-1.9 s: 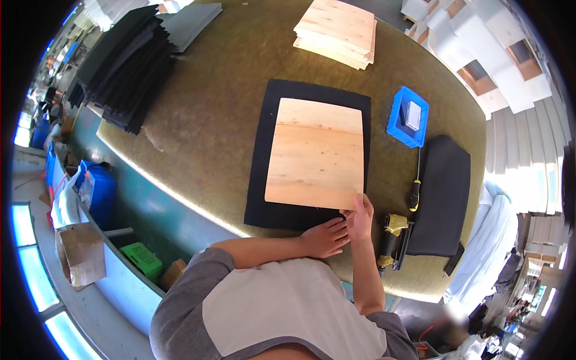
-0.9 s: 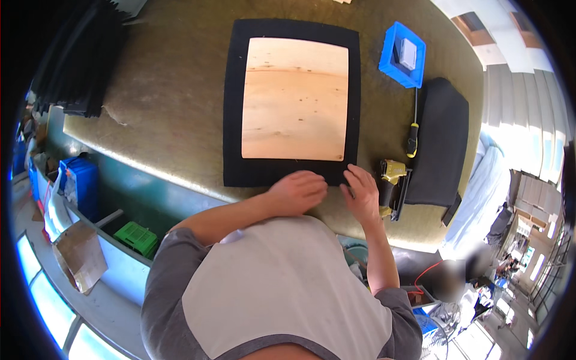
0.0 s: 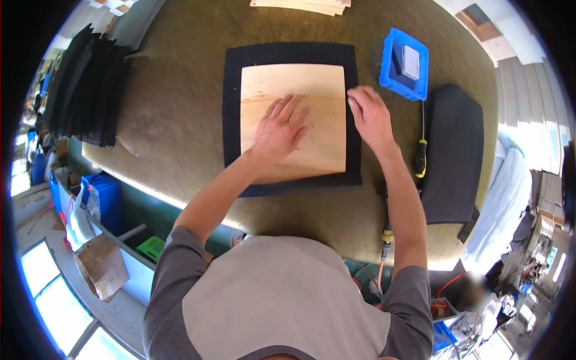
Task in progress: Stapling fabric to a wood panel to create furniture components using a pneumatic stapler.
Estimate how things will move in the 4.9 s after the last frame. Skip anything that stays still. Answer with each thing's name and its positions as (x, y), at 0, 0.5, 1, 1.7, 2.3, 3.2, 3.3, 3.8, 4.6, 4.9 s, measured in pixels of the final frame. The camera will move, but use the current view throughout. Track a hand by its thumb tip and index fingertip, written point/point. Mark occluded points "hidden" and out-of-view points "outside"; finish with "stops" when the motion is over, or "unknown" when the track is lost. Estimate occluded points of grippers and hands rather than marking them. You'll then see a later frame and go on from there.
plywood panel: (293, 123) (293, 141) (289, 182) (295, 184) (297, 185) (293, 187) (294, 187) (297, 182) (293, 180) (287, 182)
black fabric sheet: (292, 53) (289, 73) (289, 122) (299, 121) (303, 121) (290, 117) (296, 119) (306, 123) (297, 124) (291, 120)
yellow pneumatic stapler: (386, 205) (386, 205) (386, 205) (397, 195) (364, 166) (293, 139) (305, 142) (357, 156) (388, 186) (388, 186)
left hand: (303, 130)/(306, 111) (310, 144)/(314, 124) (320, 168)/(328, 144) (324, 162)/(327, 146) (314, 166)/(317, 145) (265, 150)/(261, 139) (265, 150)/(261, 140) (260, 147)/(257, 137) outside (320, 195)/(331, 183)
right hand: (350, 101)/(350, 93) (332, 78)/(333, 73) (340, 157)/(333, 140) (389, 199)/(394, 193) (361, 179)/(362, 174) (303, 156)/(305, 154) (312, 158)/(314, 155) (355, 170)/(356, 163) (316, 243)/(313, 228) (323, 242)/(323, 240)

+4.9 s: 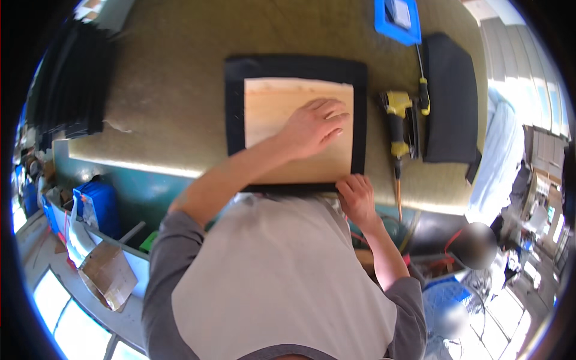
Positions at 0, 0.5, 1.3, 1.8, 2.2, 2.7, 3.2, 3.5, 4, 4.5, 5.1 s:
plywood panel: (298, 131) (299, 120) (299, 119) (302, 121) (309, 107) (314, 101) (315, 97) (319, 99) (317, 97) (317, 102) (317, 102)
black fabric sheet: (298, 67) (304, 67) (303, 65) (303, 70) (309, 53) (311, 51) (310, 50) (314, 51) (312, 48) (318, 52) (317, 52)
yellow pneumatic stapler: (398, 120) (398, 120) (400, 120) (365, 197) (373, 174) (344, 138) (330, 125) (321, 157) (321, 168) (361, 187) (340, 180)
left hand: (339, 134)/(349, 120) (335, 155)/(350, 136) (343, 160)/(352, 135) (351, 158)/(358, 135) (355, 138)/(362, 119) (275, 157)/(263, 142) (276, 143)/(263, 148) (278, 141)/(271, 145) (281, 141)/(270, 134) (316, 149)/(326, 120) (317, 140)/(326, 122)
right hand: (341, 191)/(341, 188) (347, 175)/(355, 174) (392, 136)/(408, 118) (354, 208)/(355, 205) (360, 184)/(360, 183) (339, 154)/(343, 146) (330, 145)/(333, 142) (323, 172)/(325, 165) (318, 190)/(320, 178) (345, 197)/(348, 184) (325, 192)/(327, 196)

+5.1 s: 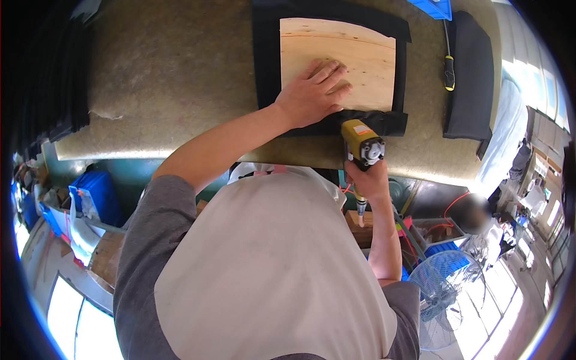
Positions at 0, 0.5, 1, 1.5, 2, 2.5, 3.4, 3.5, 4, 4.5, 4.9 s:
plywood panel: (337, 66) (341, 65) (294, 57) (303, 103) (310, 105) (311, 105) (310, 110) (309, 111) (315, 112) (318, 102) (317, 104)
black fabric sheet: (337, 12) (345, 12) (260, 5) (237, 94) (254, 132) (259, 133) (245, 90) (244, 91) (252, 93) (245, 86) (260, 114)
yellow pneumatic stapler: (363, 149) (326, 142) (412, 116) (422, 102) (422, 102) (422, 102) (422, 102) (422, 100) (406, 85) (421, 83) (405, 70)
left hand: (338, 107)/(348, 88) (337, 85)/(346, 70) (260, 40)/(244, 17) (255, 124)/(235, 110) (342, 45)/(345, 34) (351, 48)/(355, 47) (353, 83)/(364, 66) (354, 82)/(364, 66) (363, 87)/(368, 73) (302, 63)/(301, 43) (246, 65)/(246, 58)
right hand: (347, 163)/(349, 166) (324, 160)/(329, 149) (406, 129)/(416, 121) (359, 50)/(366, 46) (377, 49)/(379, 46) (364, 67)/(365, 54) (409, 120)/(431, 100) (409, 118)/(428, 95) (398, 97)/(397, 93) (408, 93)/(414, 84) (286, 58)/(285, 47)

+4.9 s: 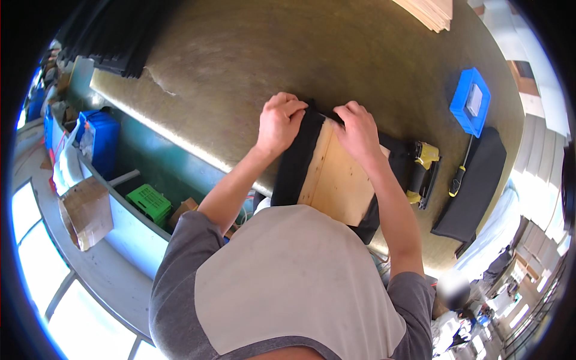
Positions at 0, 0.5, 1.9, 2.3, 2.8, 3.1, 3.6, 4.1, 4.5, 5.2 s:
plywood panel: (342, 173) (342, 177) (334, 181) (332, 182) (334, 177) (341, 179) stops
black fabric sheet: (296, 162) (290, 184) (293, 178) (288, 182) (289, 184) (291, 175) (297, 144) (295, 152) stops
yellow pneumatic stapler: (422, 171) (422, 171) (367, 146) (361, 136) (386, 158) (390, 189) (388, 185) (385, 159) (386, 157) (405, 174)
left hand: (301, 113)/(304, 107) (315, 142)/(314, 127) (306, 143)/(314, 127) (307, 149)/(314, 131) (308, 150)/(314, 134) (351, 143)/(361, 127) (349, 154)/(355, 143) (345, 168)/(352, 149) (346, 168)/(350, 152) (366, 175)/(375, 160)
right hand: (334, 123)/(338, 113) (314, 119)/(311, 113) (358, 165)/(355, 155) (351, 152)/(350, 148) (368, 174)/(370, 168) (380, 201)/(381, 196) (381, 199)/(380, 196) (377, 172)/(377, 168) (380, 171)/(379, 163) (397, 185)/(396, 185)

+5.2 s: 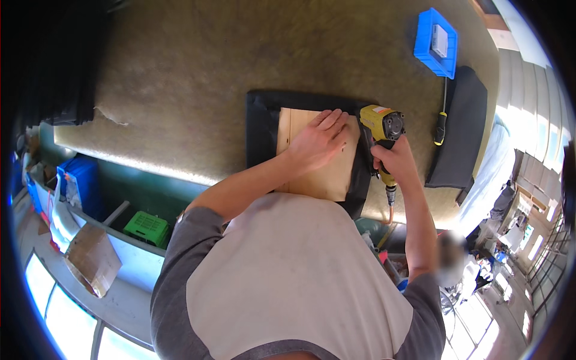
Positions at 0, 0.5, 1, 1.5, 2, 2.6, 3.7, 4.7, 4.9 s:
plywood panel: (317, 154) (320, 152) (297, 90) (294, 136) (297, 137) (294, 149) (292, 147) (295, 149) (299, 151)
black fabric sheet: (262, 144) (267, 118) (354, 85) (347, 142) (345, 149) (343, 161) (344, 166) (341, 171) (345, 116)
yellow pneumatic stapler: (382, 135) (418, 137) (418, 137) (418, 137) (418, 137) (418, 137) (381, 149) (384, 124) (384, 124)
left hand: (340, 146)/(345, 128) (294, 158)/(288, 130) (329, 134)/(339, 119) (318, 87)/(328, 68) (347, 91)/(352, 87) (343, 132)/(352, 122) (340, 144)/(346, 134) (269, 117)/(273, 101) (263, 126)/(267, 114)
right hand: (375, 148)/(375, 148) (364, 122)/(374, 101) (329, 173)/(333, 161) (362, 95)/(365, 93) (363, 107)/(366, 101) (370, 143)/(374, 132) (373, 162)/(374, 163) (266, 82)/(262, 81) (267, 101)/(260, 97)

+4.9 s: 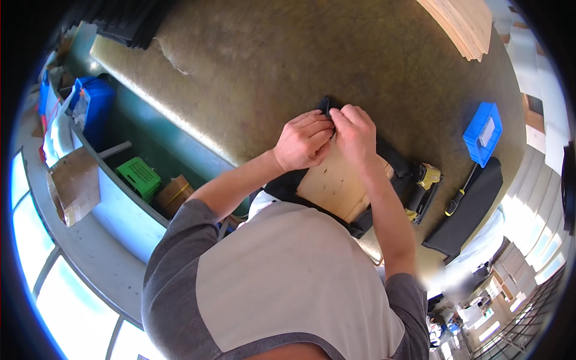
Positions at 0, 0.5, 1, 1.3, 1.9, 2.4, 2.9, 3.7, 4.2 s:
black fabric sheet: (396, 166) (368, 217) (384, 201) (367, 218) (372, 213) (371, 215) (368, 219) stops
yellow pneumatic stapler: (423, 189) (423, 189) (426, 189) (364, 151) (351, 137) (391, 199) (400, 199) (382, 170) (390, 203)
left hand: (321, 140)/(331, 132) (321, 142)/(328, 120) (321, 141)/(332, 129) (324, 144)/(334, 131) (325, 146)/(334, 132) (362, 154)/(372, 143) (350, 166)/(360, 152) (331, 155)/(339, 141) (340, 155)/(349, 142)
right hand: (335, 120)/(332, 114) (382, 171)/(390, 158) (410, 195)/(418, 185) (364, 168)/(363, 157) (357, 154)/(357, 150) (376, 208)/(382, 201) (381, 203)/(383, 202) (369, 174)/(369, 178) (368, 210)/(372, 207)

